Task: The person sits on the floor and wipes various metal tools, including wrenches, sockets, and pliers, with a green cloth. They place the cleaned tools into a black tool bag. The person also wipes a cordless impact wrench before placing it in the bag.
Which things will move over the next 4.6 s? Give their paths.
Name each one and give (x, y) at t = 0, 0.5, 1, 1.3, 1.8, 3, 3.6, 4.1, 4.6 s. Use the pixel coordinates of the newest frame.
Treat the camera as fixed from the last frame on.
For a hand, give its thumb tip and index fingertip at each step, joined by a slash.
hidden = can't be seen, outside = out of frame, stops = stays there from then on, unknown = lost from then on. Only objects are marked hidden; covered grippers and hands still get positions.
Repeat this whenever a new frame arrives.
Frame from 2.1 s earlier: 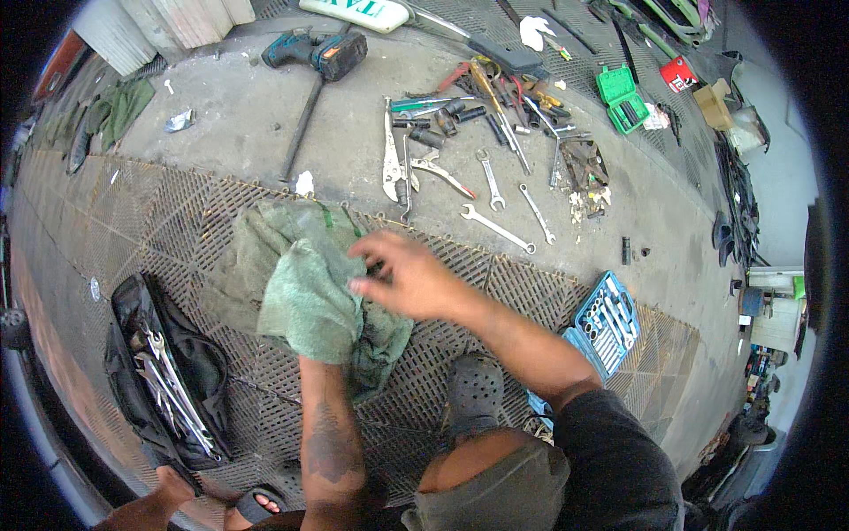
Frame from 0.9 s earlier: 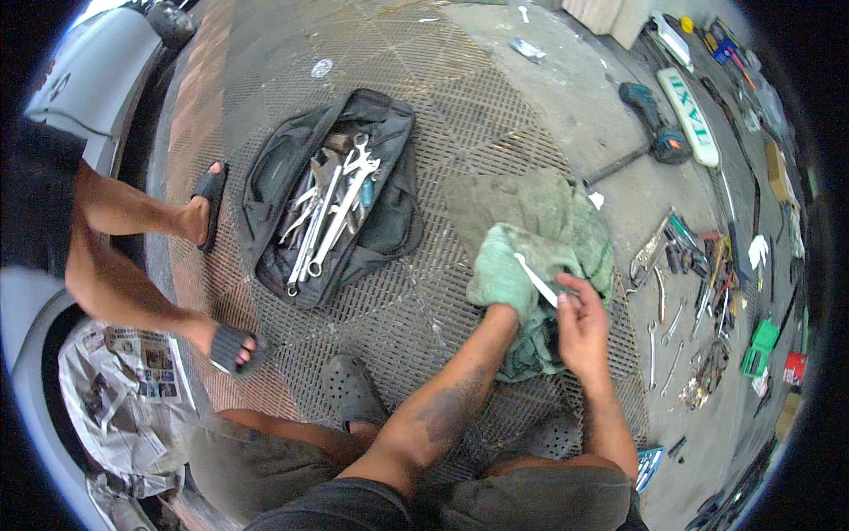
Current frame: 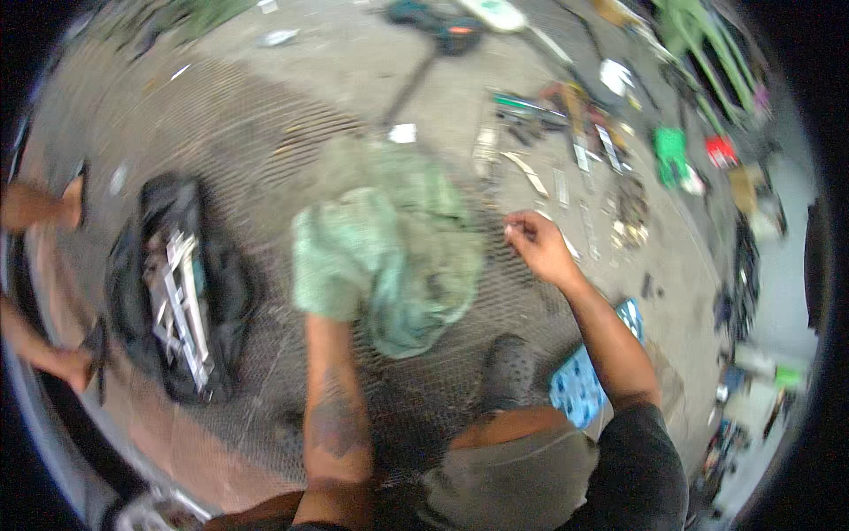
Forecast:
green cloth: (385, 252) (392, 242) (380, 233) (367, 234) (378, 231) (379, 243) (379, 236) (376, 213) (392, 246)
medium silver wrench: (561, 189) (560, 191) (513, 182) (391, 241) (190, 252) hidden hidden hidden hidden
L-shaped socket wrench: hidden hidden hidden hidden hidden (492, 155) (410, 257) (150, 289) hidden
left hand: (361, 236)/(354, 222) (393, 226)/(386, 216) (437, 223)/(424, 216) (368, 223)/(365, 220) (296, 258)/(314, 242) (388, 247)/(377, 226) (359, 205)/(362, 218) (371, 223)/(363, 226) (331, 215)/(358, 209)
right hand: (509, 235)/(509, 227) (557, 208)/(569, 202) (517, 213)/(507, 211) (396, 257)/(401, 259) (209, 303)/(231, 300) (479, 182)/(493, 183) (432, 276)/(426, 286) (214, 321)/(216, 290) (560, 235)/(562, 222)

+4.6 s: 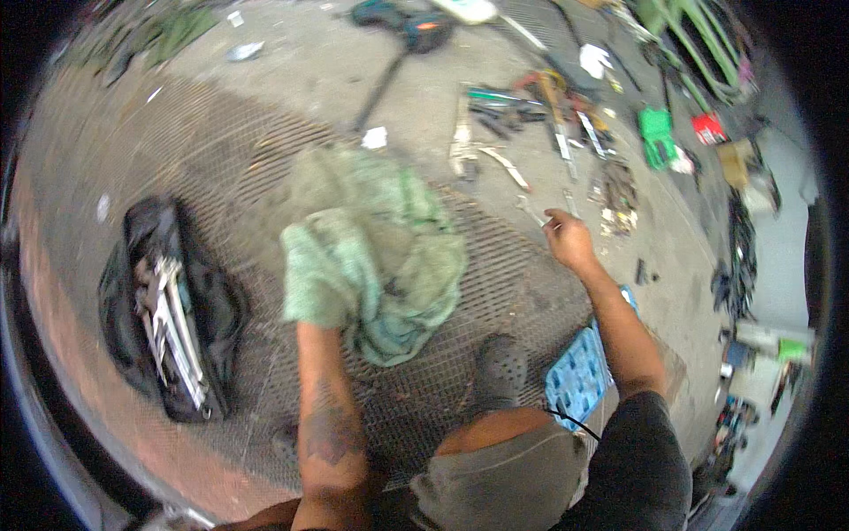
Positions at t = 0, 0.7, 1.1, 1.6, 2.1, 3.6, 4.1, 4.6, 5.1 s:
green cloth: (369, 255) (364, 244) (354, 239) (349, 257) (350, 253) (369, 254) (360, 251) stops
large silver wrench: (537, 218) (538, 201) (351, 236) (374, 251) (381, 196) hidden hidden hidden hidden
silver locking pliers: (467, 149) (467, 149) (467, 149) (467, 149) (467, 149) (467, 149) (467, 149) (460, 149) (487, 115)
left hand: (305, 229)/(333, 220) (390, 242)/(377, 232) (371, 241)/(363, 238) (287, 225)/(292, 224) (402, 248)/(394, 242) (346, 240)/(345, 234) (342, 248)/(343, 229) (341, 248)/(346, 232) (317, 225)/(337, 215)
right hand: (545, 228)/(546, 215) (558, 230)/(560, 221) (398, 264)/(394, 262) (442, 267)/(435, 261) (438, 210)/(436, 190) (499, 168)/(503, 159) (546, 201)/(548, 194) (492, 182)/(499, 178) (551, 174)/(541, 197)

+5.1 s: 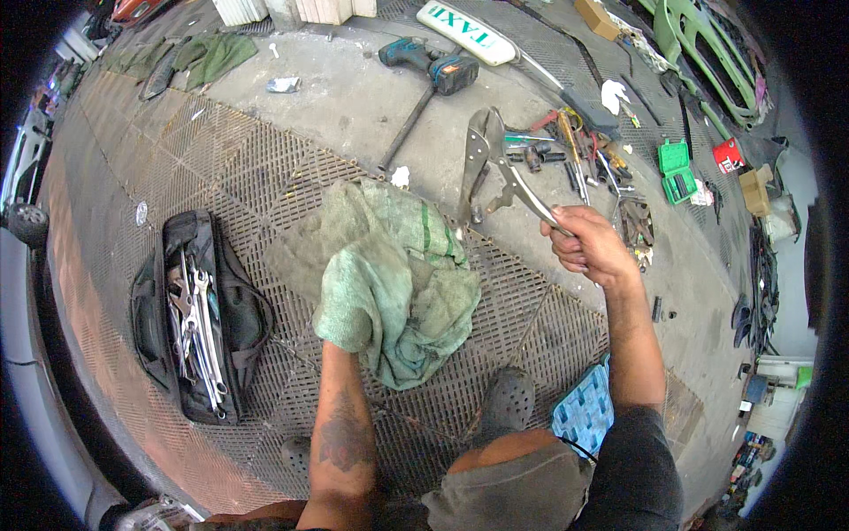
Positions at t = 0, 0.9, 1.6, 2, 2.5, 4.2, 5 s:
green cloth: (385, 279) (369, 280) (364, 285) (366, 282) (372, 283) (350, 295) (381, 277)
silver locking pliers: (491, 162) (428, 199) (421, 205) (460, 238) (455, 251) (208, 280) (175, 296)
left hand: (345, 254)/(363, 246) (414, 270)/(404, 246) (411, 267)/(401, 252) (442, 294)/(430, 285) (427, 309)/(420, 300) (398, 278)/(384, 264) (417, 278)/(403, 257)
right hand: (558, 213)/(549, 235) (490, 281)/(452, 260) (472, 278)/(452, 277) (474, 293)/(467, 228) (477, 295)/(467, 242) (190, 329)/(211, 300) (433, 293)/(429, 280)

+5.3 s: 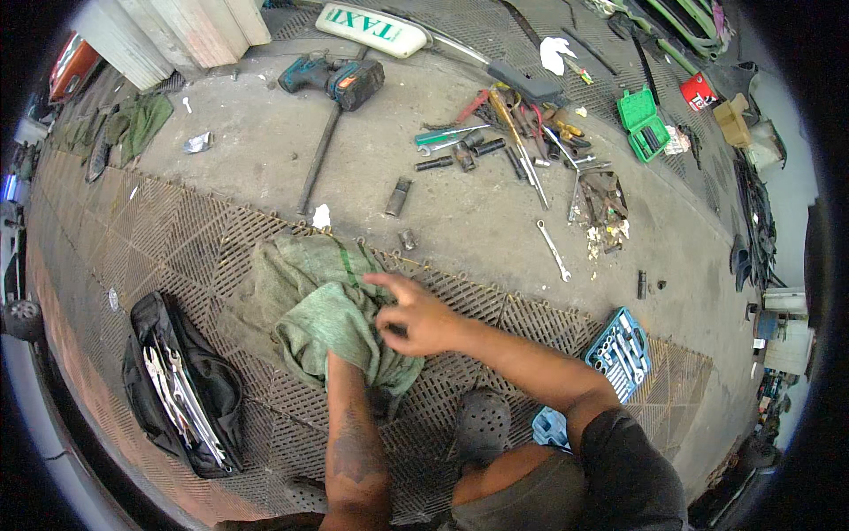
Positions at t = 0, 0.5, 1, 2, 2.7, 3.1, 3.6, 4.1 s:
green cloth: (325, 319) (336, 315) (337, 312) (328, 317) (324, 315) (316, 332) (311, 346) (311, 346)
orange-handled screwdriver: (515, 141) (515, 141) (510, 136) (367, 348) (389, 330) (319, 272) (180, 365) (177, 442)
rusty thick socket: (463, 157) (459, 156) (412, 208) stops
left hand: (342, 297)/(355, 279) (324, 288)/(336, 276) (322, 277)/(334, 269) (292, 282)/(307, 276) (343, 279)/(324, 269) (292, 338)/(286, 314) (170, 425)/(156, 416) (152, 431)/(146, 433)
right hand: (391, 325)/(387, 314) (460, 172)/(465, 155) (529, 179)/(533, 169) (413, 379)/(417, 384) (417, 355)/(421, 350) (397, 294)/(404, 290) (223, 326)/(225, 309) (207, 401)/(190, 386)

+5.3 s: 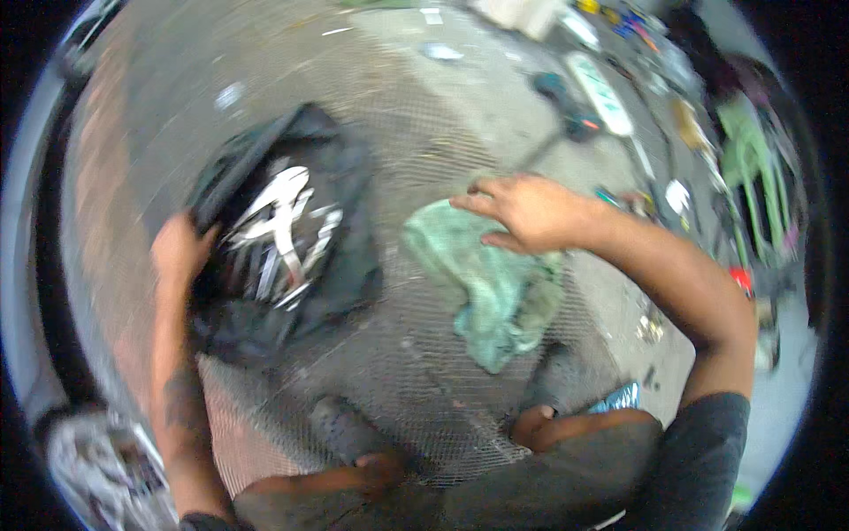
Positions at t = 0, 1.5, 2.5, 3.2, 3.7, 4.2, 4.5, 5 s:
green cloth: (488, 279) (531, 287) (526, 264) (517, 270) stops
black tool bag: (281, 236) (290, 219) stops
green-handled screwdriver: hidden (567, 197) (592, 215) (567, 182) (251, 201) (289, 239) stops
silver deep socket: (638, 258) (638, 258) (638, 258) (638, 258) (638, 258) (638, 258) (628, 264) (614, 261)
left hand: (211, 231)/(188, 223) (529, 240)/(531, 217) (516, 229)/(496, 205) (538, 212)/(519, 181) (246, 221)/(233, 218) (346, 198)/(336, 190) (480, 232)/(489, 185) (488, 277)/(488, 232)
right hand: (494, 241)/(463, 201) (551, 206)/(551, 189) (599, 191)/(598, 182) (575, 184)/(573, 166) (600, 268)/(607, 260) (622, 266)/(627, 260) (611, 274)/(615, 266) (600, 271)/(601, 266)

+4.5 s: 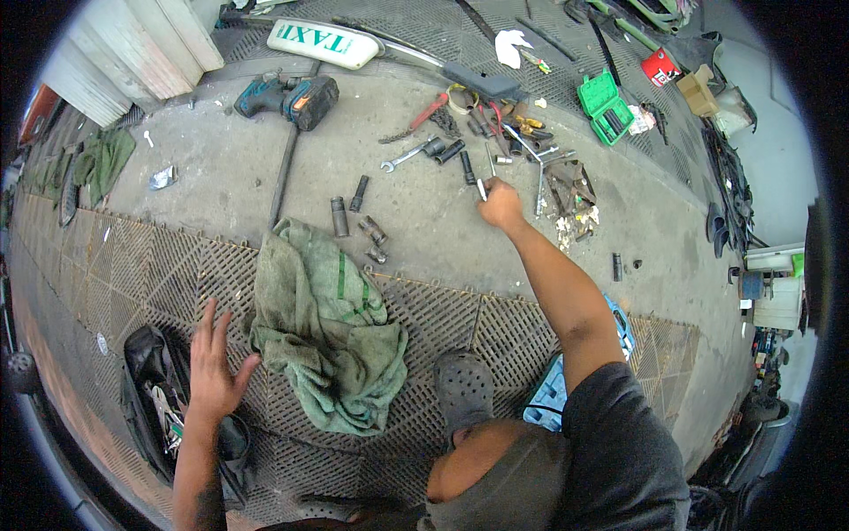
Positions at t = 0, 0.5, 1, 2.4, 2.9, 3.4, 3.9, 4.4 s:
green cloth: (326, 329) (326, 329) (334, 330) (311, 334) (299, 363) (300, 375) (294, 355) (296, 357)
silver deep socket: (482, 190) (451, 212) stops
yellow-handled pliers: (529, 126) (529, 126) (529, 126) (306, 353) (360, 307) (275, 299) (296, 289) (248, 340)
left hand: (251, 357)/(224, 314) (302, 370)/(279, 325) (294, 349)/(265, 303) (289, 383)/(268, 374) (229, 380)/(227, 378) (273, 328)/(274, 303) (267, 327)/(286, 323) (229, 343)/(243, 333)
right hand: (485, 201)/(485, 188) (459, 218)/(458, 211) (530, 159)/(538, 141) (314, 359)/(307, 344) (376, 292)/(368, 276) (310, 322)/(295, 310) (311, 314)/(306, 286) (298, 404)/(273, 387)

